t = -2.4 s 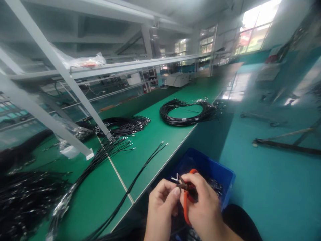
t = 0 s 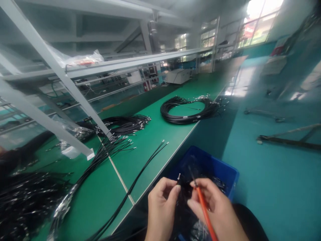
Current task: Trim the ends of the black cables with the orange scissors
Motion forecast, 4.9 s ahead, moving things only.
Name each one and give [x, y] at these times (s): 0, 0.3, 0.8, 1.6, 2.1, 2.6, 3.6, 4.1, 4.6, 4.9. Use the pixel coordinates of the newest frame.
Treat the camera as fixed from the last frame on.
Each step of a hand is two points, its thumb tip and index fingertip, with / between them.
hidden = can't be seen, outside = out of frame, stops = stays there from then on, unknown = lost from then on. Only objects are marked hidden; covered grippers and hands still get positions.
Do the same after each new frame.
orange scissors: [202, 199] [199, 189] [199, 196] [196, 194] [204, 201] [199, 208] [205, 211] [214, 196] [217, 190] [231, 184]
black cable: [178, 182] [184, 191] [181, 189] [182, 190] [172, 185] [172, 188] [175, 188] hidden hidden hidden
black cable: [132, 187] [132, 187] [132, 187] [132, 187] [132, 187] [132, 187] [132, 187] [132, 187] [146, 164] [170, 154]
left hand: [181, 186]/[180, 190] [186, 193]/[186, 200] [183, 192]/[183, 197] [183, 193]/[183, 201] [171, 188]/[172, 194] [173, 191]/[173, 198] [172, 192]/[172, 199] [156, 175]/[158, 174] [143, 165]/[143, 166] [168, 160]/[168, 156]
right hand: [186, 199]/[190, 187] [182, 179]/[190, 170] [182, 189]/[188, 177] [183, 186]/[187, 176] [188, 211]/[185, 195] [188, 213]/[182, 206] [197, 223]/[193, 213] [210, 197]/[201, 184] [221, 185]/[206, 177] [214, 170]/[214, 165]

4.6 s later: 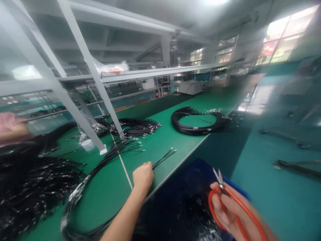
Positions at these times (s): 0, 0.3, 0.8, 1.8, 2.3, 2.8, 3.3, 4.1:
orange scissors: [229, 201] [242, 200] [241, 209] [220, 210] [219, 208] [216, 205] [217, 206] [211, 222]
black cable: [154, 167] [182, 160] [218, 204] [205, 199] [200, 199] [192, 190] [198, 194] [185, 186]
left hand: [151, 167]/[151, 168] [178, 165]/[178, 162] [215, 210]/[214, 213] [206, 201]/[203, 206] [199, 197]/[197, 201] [188, 195]/[194, 193] [196, 198]/[194, 204] [185, 189]/[187, 190]
right hand: [234, 195]/[216, 187] [225, 183]/[224, 179] [222, 194]/[226, 184] [204, 198]/[208, 190] [205, 195]/[204, 187] [204, 190]/[205, 184] [203, 191]/[210, 181] [194, 219]/[196, 210]

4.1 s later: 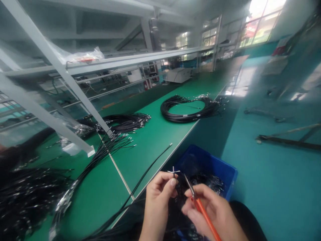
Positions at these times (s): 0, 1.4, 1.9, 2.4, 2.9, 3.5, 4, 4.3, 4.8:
orange scissors: [201, 206] [198, 204] [196, 204] [213, 187] [212, 192] [209, 203] [205, 202] [207, 203] [213, 187]
black cable: [174, 176] [180, 178] [180, 176] [192, 185] [186, 182] [181, 183] [182, 182] [175, 177] [179, 171]
left hand: [175, 179]/[177, 179] [182, 181]/[182, 182] [181, 179]/[182, 181] [189, 187]/[193, 193] [184, 185]/[185, 190] [181, 184]/[180, 188] [181, 184]/[180, 189] [175, 180]/[175, 183] [182, 177]/[183, 182]
right hand: [184, 207]/[187, 197] [182, 204]/[184, 202] [187, 210]/[189, 203] [195, 174]/[199, 170] [193, 190]/[196, 177] [198, 210]/[190, 202] [193, 211]/[191, 208] [200, 213]/[194, 206] [198, 181]/[196, 177]

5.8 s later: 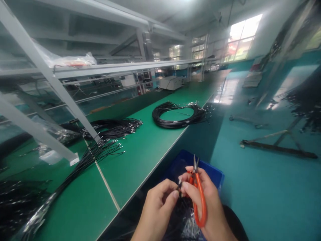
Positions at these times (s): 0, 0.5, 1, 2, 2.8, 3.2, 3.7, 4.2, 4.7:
orange scissors: [198, 189] [195, 190] [190, 195] [187, 195] [186, 192] [185, 199] [178, 200] [177, 208] [178, 207]
black cable: [179, 189] [178, 192] [175, 191] [170, 187] [172, 193] [171, 192] [169, 190] [162, 183] [165, 185]
left hand: [178, 190]/[180, 198] [176, 194]/[181, 200] [175, 192]/[175, 194] [163, 190]/[170, 187] [173, 197]/[169, 204] [172, 196]/[169, 202] [167, 192]/[166, 198] [162, 187]/[162, 189] [167, 188]/[165, 190]
right hand: [183, 180]/[189, 170] [181, 181]/[186, 172] [178, 183]/[180, 177] [176, 185]/[177, 179] [171, 183]/[177, 174] [176, 189]/[179, 178] [179, 196]/[172, 190] [164, 209]/[165, 208] [165, 203]/[167, 205]

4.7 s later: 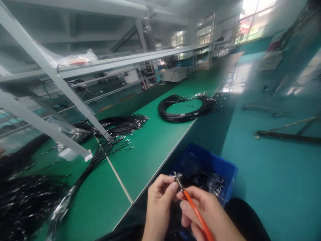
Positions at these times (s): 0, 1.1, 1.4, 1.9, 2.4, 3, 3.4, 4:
orange scissors: [191, 203] [205, 194] [198, 188] [196, 193] [199, 193] [202, 196] [198, 196] [193, 206]
black cable: [176, 179] [180, 181] [184, 188] [181, 187] [183, 189] [182, 189] [183, 189] [175, 185]
left hand: [178, 183]/[177, 185] [182, 185]/[181, 188] [186, 190]/[186, 196] [184, 189]/[184, 196] [185, 190]/[183, 197] [184, 193]/[183, 200] [184, 192]/[186, 201] [176, 189]/[178, 195]
right hand: [177, 199]/[179, 201] [189, 192]/[192, 179] [185, 176]/[191, 169] [183, 186]/[189, 174] [184, 183]/[188, 173] [183, 185]/[188, 175] [185, 183]/[189, 175] [186, 198]/[185, 184]

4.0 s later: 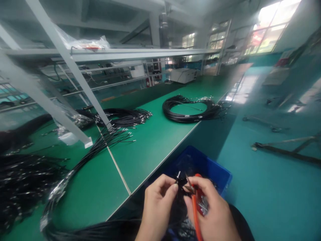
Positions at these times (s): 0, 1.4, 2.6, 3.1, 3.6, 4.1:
orange scissors: [195, 202] [206, 204] [206, 206] [218, 198] [230, 191] [260, 199]
black cable: [177, 181] [181, 183] [179, 184] [184, 176] hidden hidden
left hand: [178, 185]/[180, 191] [179, 187]/[178, 191] [176, 186]/[179, 190] [182, 184]/[184, 182] [111, 217]/[113, 207] outside/[117, 209]
right hand: [188, 194]/[188, 181] [202, 217]/[191, 209] [202, 214]/[191, 211] unknown

